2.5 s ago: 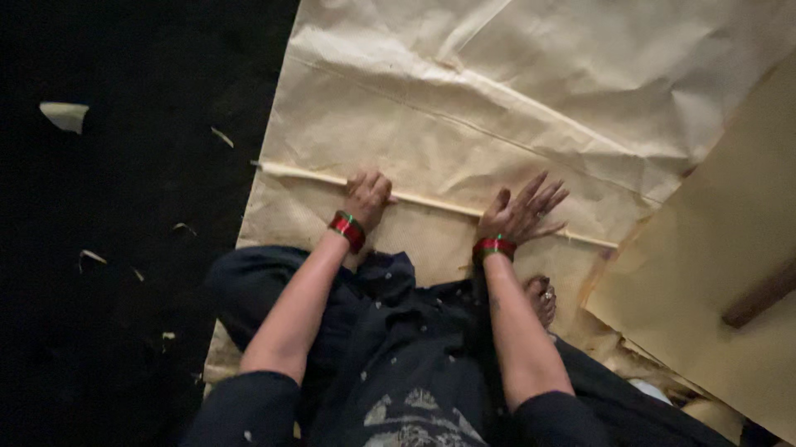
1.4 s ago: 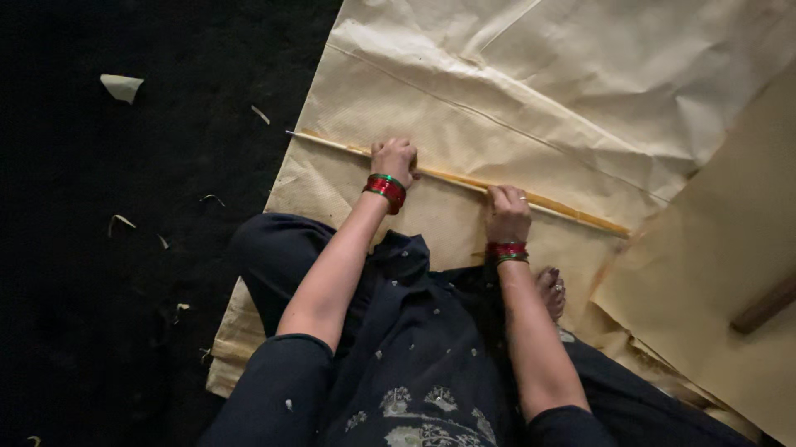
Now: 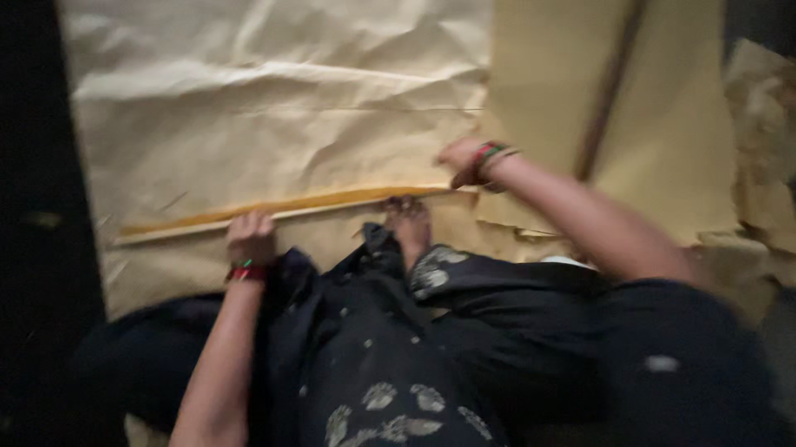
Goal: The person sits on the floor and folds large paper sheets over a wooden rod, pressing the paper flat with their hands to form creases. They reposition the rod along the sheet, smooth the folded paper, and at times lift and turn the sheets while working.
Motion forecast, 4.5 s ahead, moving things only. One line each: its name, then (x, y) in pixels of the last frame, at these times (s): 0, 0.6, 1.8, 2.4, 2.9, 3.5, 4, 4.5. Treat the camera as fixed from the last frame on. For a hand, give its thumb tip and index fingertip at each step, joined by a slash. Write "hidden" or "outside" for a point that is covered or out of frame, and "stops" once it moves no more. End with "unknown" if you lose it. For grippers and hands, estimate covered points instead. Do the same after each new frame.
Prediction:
thin rod wrapped in tan paper: (296, 212) (282, 241) (288, 227) (297, 221) (347, 199) (354, 181) (353, 175) (347, 176)
large yellow-brown paper sheet: (603, 112) (595, 145) (414, 108) stops
left hand: (269, 219)/(270, 213) (211, 246)/(221, 229) (238, 241)/(246, 226) (257, 232)/(258, 220) (310, 208)/(302, 196) (340, 187)/(327, 165) (355, 183)/(339, 161) (350, 182)/(331, 164)
right hand: (447, 193)/(435, 163) (625, 244)/(612, 257) (510, 310)/(533, 299) (562, 319)/(568, 306) (575, 201)/(568, 176) (239, 169)/(212, 188) (250, 158)/(229, 175) (230, 162)/(202, 183)

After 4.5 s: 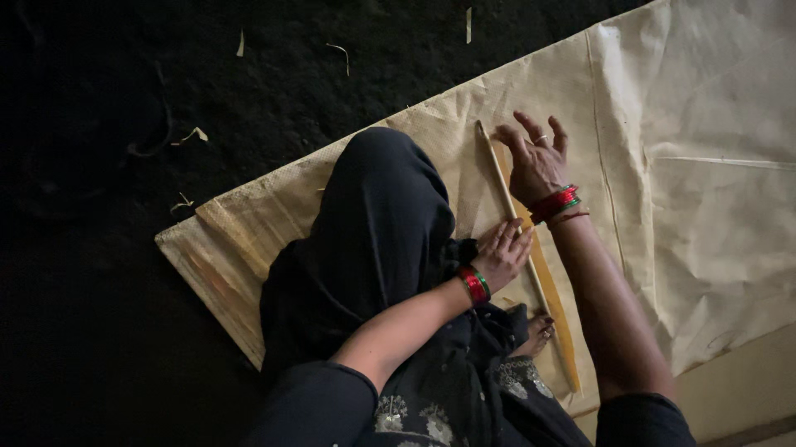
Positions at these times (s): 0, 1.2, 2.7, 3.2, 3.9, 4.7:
thin rod wrapped in tan paper: (526, 253) (529, 256) (526, 249) (524, 250) (519, 248) (509, 244)
left hand: (521, 257)/(532, 234) (525, 258)/(526, 242) (519, 257)/(527, 233) (516, 256)/(527, 233) (508, 256)/(523, 235) (497, 251)/(515, 237)
right hand: (524, 157)/(496, 137) (519, 163)/(507, 124) (524, 175)/(498, 156) (539, 204)/(514, 185) (549, 239)/(520, 216) (541, 280)/(523, 252)

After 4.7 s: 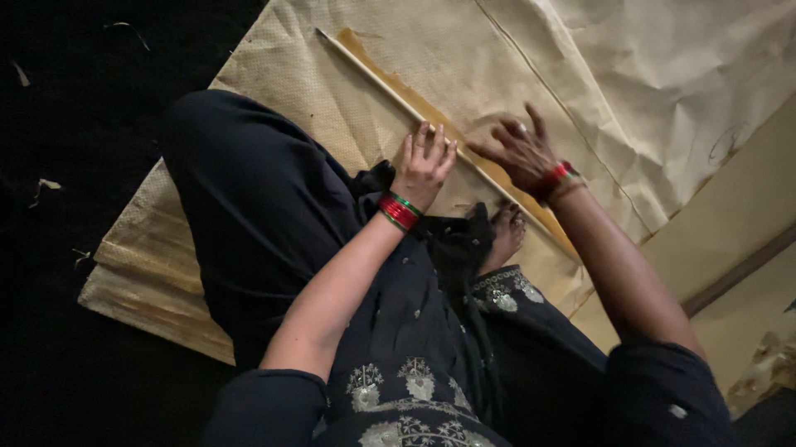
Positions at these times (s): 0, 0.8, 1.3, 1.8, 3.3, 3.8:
thin rod wrapped in tan paper: (453, 147) (440, 149) (408, 145) (402, 135) (434, 156) (419, 146)
left hand: (444, 161)/(455, 137) (417, 155)/(426, 137) (354, 138)/(369, 119) (356, 140)/(373, 117) (404, 156)/(418, 137) (398, 155)/(415, 134)
right hand: (503, 169)/(471, 149) (581, 244)/(561, 224) (517, 399)/(538, 388) (468, 361)/(486, 366) (511, 204)/(495, 196) (536, 224)/(517, 208)

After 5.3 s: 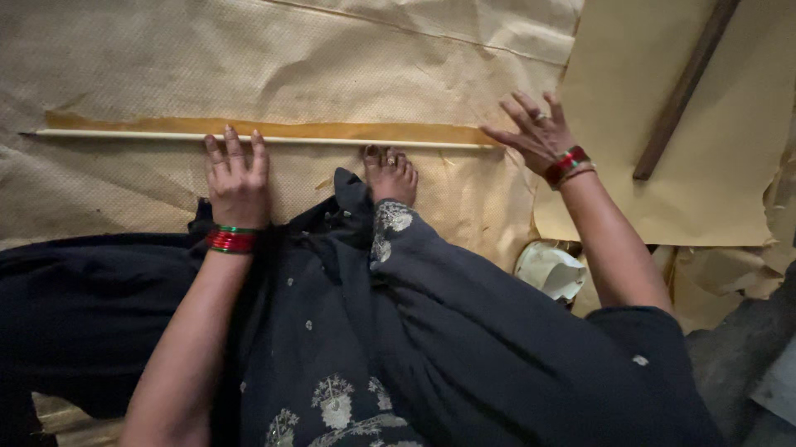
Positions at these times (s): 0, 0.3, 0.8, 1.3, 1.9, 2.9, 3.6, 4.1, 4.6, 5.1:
thin rod wrapped in tan paper: (267, 139) (259, 140) (267, 140) (263, 140) (285, 143) (272, 139) (278, 145) stops
left hand: (256, 159)/(255, 131) (254, 161)/(253, 133) (251, 162)/(252, 133) (252, 160)/(253, 133) (235, 167)/(240, 143) (242, 160)/(242, 130) (252, 168)/(253, 138) (255, 166)/(255, 138) (254, 166)/(258, 137) (260, 166)/(262, 137)
right hand: (528, 137)/(493, 128) (516, 143)/(484, 134) (539, 148)/(506, 134) (508, 146)/(483, 128) (569, 262)/(577, 262) (526, 255)/(548, 243) (483, 163)/(505, 129) (489, 162)/(507, 128) (454, 172)/(468, 139) (413, 153)/(405, 127)

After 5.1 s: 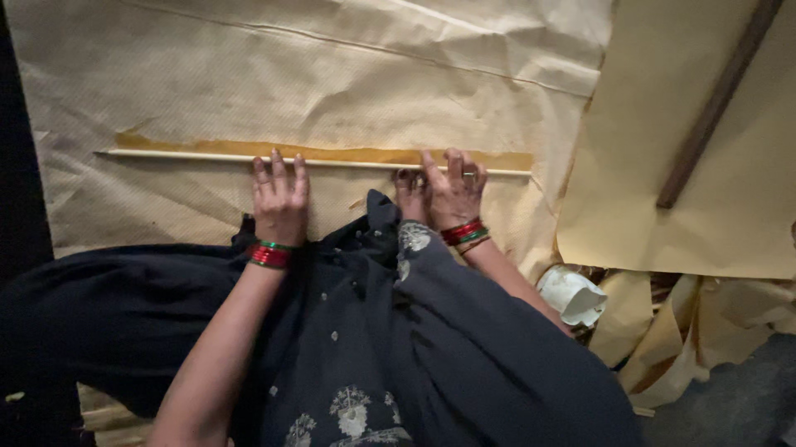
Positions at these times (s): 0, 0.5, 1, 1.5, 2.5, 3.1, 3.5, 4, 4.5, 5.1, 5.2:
thin rod wrapped in tan paper: (317, 163) (321, 161) (325, 164) (334, 164) (337, 76) (325, 135) (314, 176) (319, 111) (354, 186) (352, 108) (356, 114)
left hand: (294, 184)/(298, 156) (298, 183)/(300, 157) (297, 183)/(299, 157) (316, 177)/(286, 134) (292, 17)/outside (296, 136)/(275, 124) (254, 152)/(210, 115) (256, 107)/(222, 69) (266, 170)/(219, 133) (236, 52)/(191, 16) (242, 119)/(204, 103)
right hand: (438, 175)/(432, 150) (444, 168)/(432, 151) (451, 169)/(472, 135) (413, 134)/(448, 102) (373, 41)/outside (445, 124)/(478, 91) (446, 164)/(481, 139) (457, 79)/(516, 52) (441, 189)/(492, 165) (486, 83)/(528, 55) (464, 124)/(511, 84)

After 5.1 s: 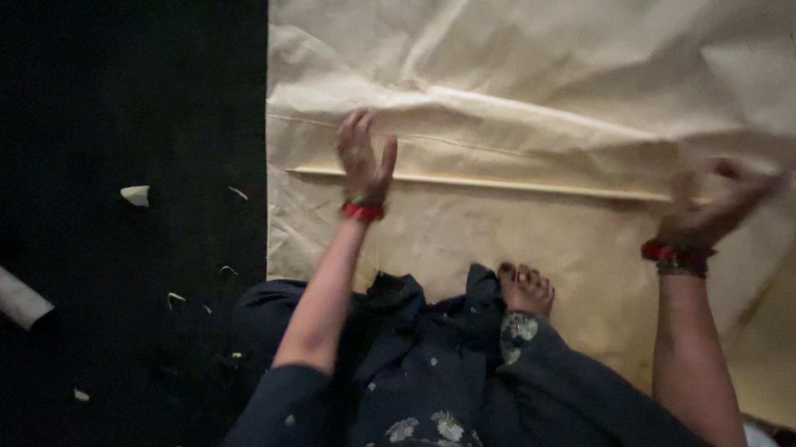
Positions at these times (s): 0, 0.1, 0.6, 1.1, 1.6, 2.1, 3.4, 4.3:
thin rod wrapped in tan paper: (495, 185) (501, 183) (489, 245) (489, 170) (482, 245) (493, 196) (479, 233) (474, 183)
left hand: (402, 140)/(376, 112) (400, 181)/(375, 167) (378, 211)/(342, 188) (367, 121)/(335, 97) (394, 233)/(361, 210) (407, 118)/(367, 80) (415, 208)/(381, 171) (462, 134)/(434, 93)
right hand: (666, 160)/(738, 132) (629, 198)/(705, 163) (599, 260)/(656, 239) (619, 150)/(706, 106) (579, 259)/(626, 227) (626, 159)/(694, 124) (584, 250)/(654, 225) (601, 174)/(669, 145)

